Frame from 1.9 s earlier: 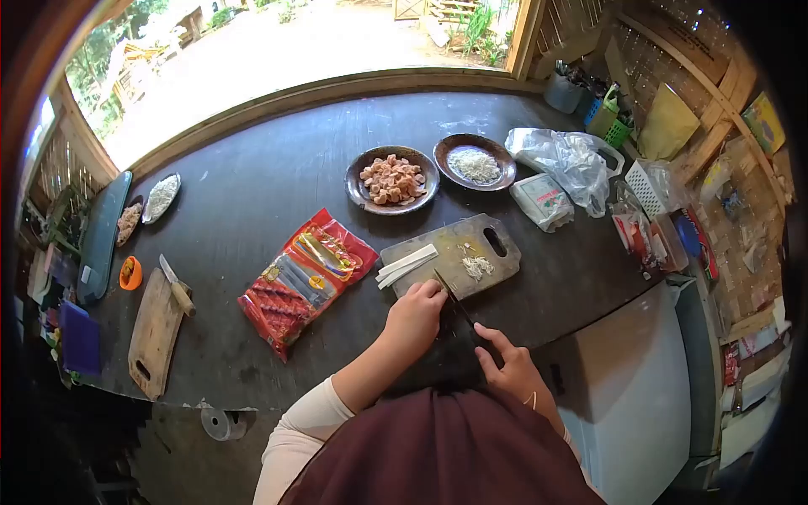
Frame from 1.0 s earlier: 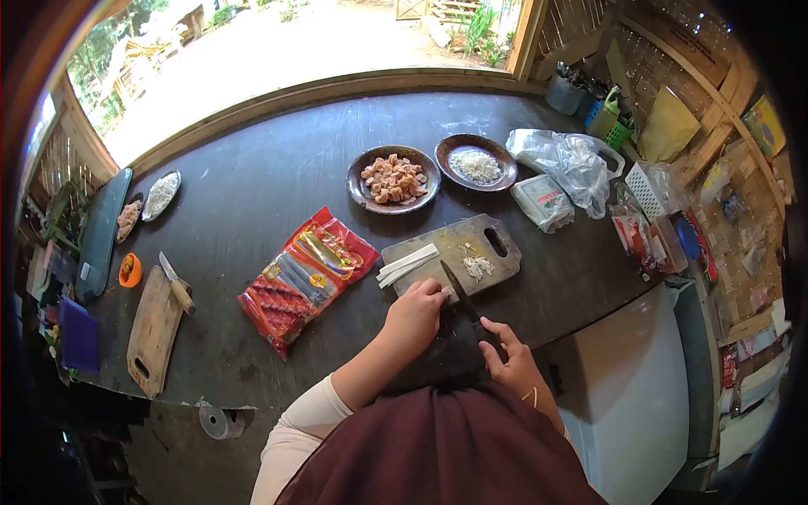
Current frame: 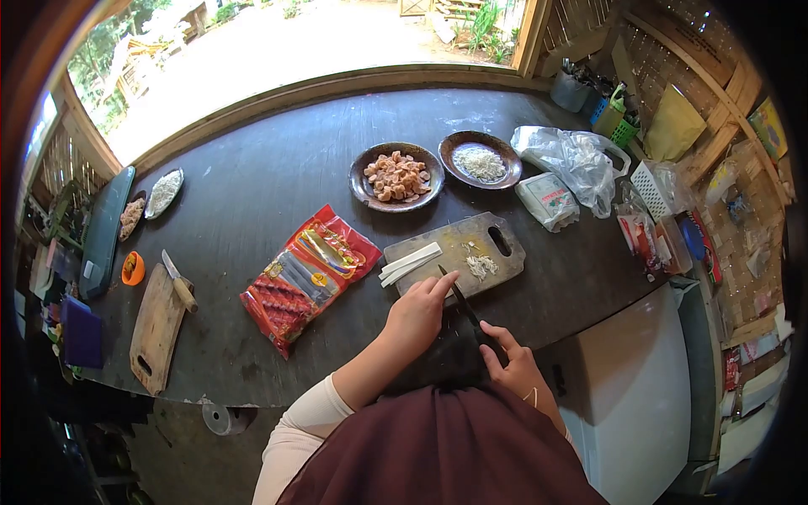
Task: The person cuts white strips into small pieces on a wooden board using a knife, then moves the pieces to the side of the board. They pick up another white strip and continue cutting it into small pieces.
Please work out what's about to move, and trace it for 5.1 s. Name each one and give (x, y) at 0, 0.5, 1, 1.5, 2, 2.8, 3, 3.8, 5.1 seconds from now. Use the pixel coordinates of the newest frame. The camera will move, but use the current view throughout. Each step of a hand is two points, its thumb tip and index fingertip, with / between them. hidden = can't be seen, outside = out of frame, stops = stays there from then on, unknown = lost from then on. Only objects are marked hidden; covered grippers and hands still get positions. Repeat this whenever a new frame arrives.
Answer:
black kitchen knife: (468, 312) (469, 312) (466, 308) (468, 308) (468, 308) (466, 309) (465, 308) (474, 320) (480, 289)
left hand: (442, 302)/(452, 276) (442, 302)/(454, 276) (435, 305)/(453, 271) (440, 303)/(457, 273) (442, 302)/(456, 273) (436, 303)/(454, 272) (436, 302)/(453, 272) (440, 312)/(459, 287) (440, 302)/(450, 294)
right hand: (484, 349)/(484, 323) (482, 349)/(482, 321) (478, 347)/(480, 319) (479, 347)/(481, 320) (481, 348)/(481, 320) (478, 345)/(479, 318) (479, 345)/(479, 317) (488, 357)/(488, 333) (500, 318)/(493, 296)

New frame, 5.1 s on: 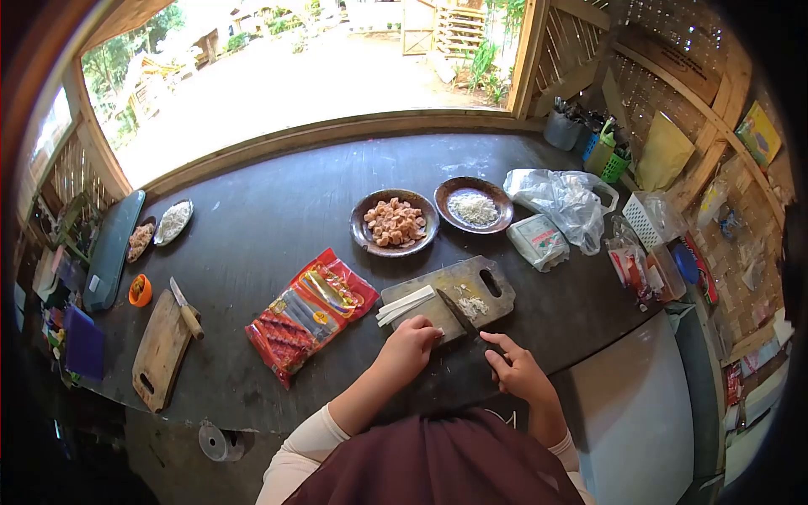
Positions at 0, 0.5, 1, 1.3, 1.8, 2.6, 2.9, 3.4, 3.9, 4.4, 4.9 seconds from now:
black kitchen knife: (470, 328) (481, 318) (480, 327) (480, 324) (466, 348) (462, 348) (474, 366) (470, 355) (470, 357) (465, 352) (466, 350)
right hand: (489, 354)/(483, 334) (491, 338)/(485, 320) (495, 355)/(491, 335) (493, 351)/(488, 331) (479, 380)/(478, 357) (476, 381)/(474, 357) (491, 398)/(489, 374) (487, 390)/(486, 367) (487, 390)/(485, 369) (481, 383)/(478, 362) (482, 381)/(479, 359)

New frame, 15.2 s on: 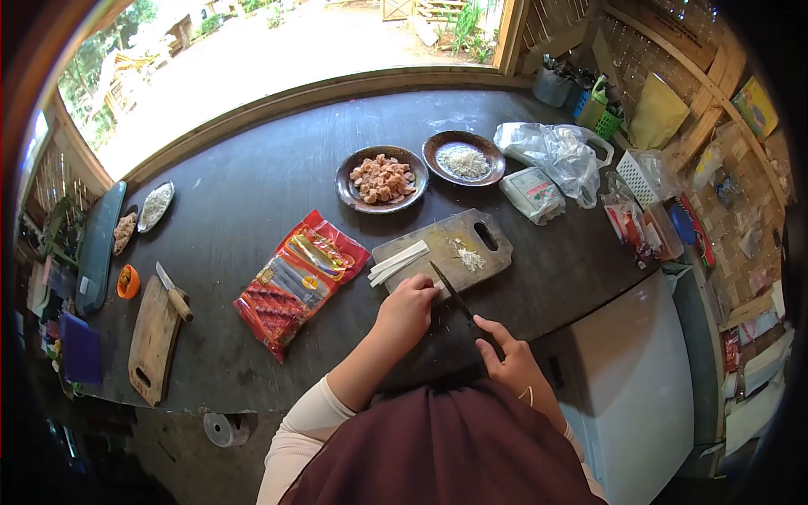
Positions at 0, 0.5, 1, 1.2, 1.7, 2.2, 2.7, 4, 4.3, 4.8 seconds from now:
left hand: (428, 302)/(437, 294) (428, 300)/(438, 291) (428, 300)/(439, 292) (429, 300)/(439, 287) (428, 300)/(444, 270) (429, 299)/(442, 270) unknown

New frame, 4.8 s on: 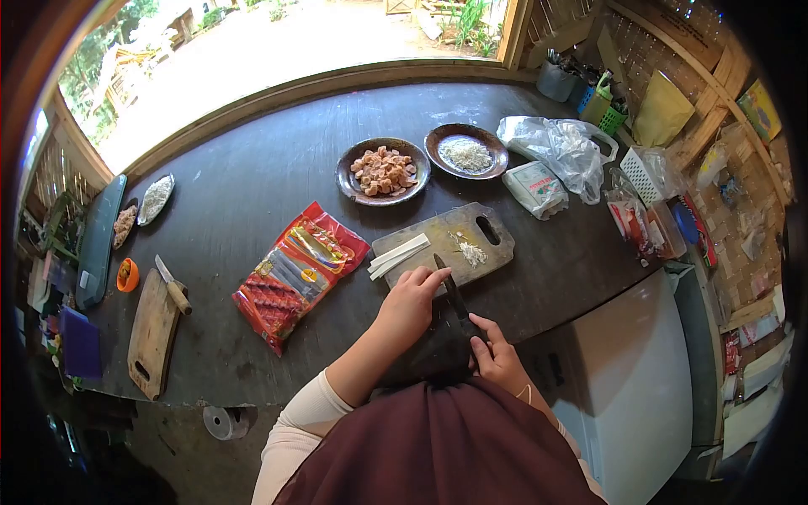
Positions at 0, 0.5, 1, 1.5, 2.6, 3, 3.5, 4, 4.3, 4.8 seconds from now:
left hand: (428, 298)/(448, 269) (428, 297)/(449, 269) (430, 297)/(445, 269) (425, 291)/(434, 257) (426, 290)/(438, 280) stops

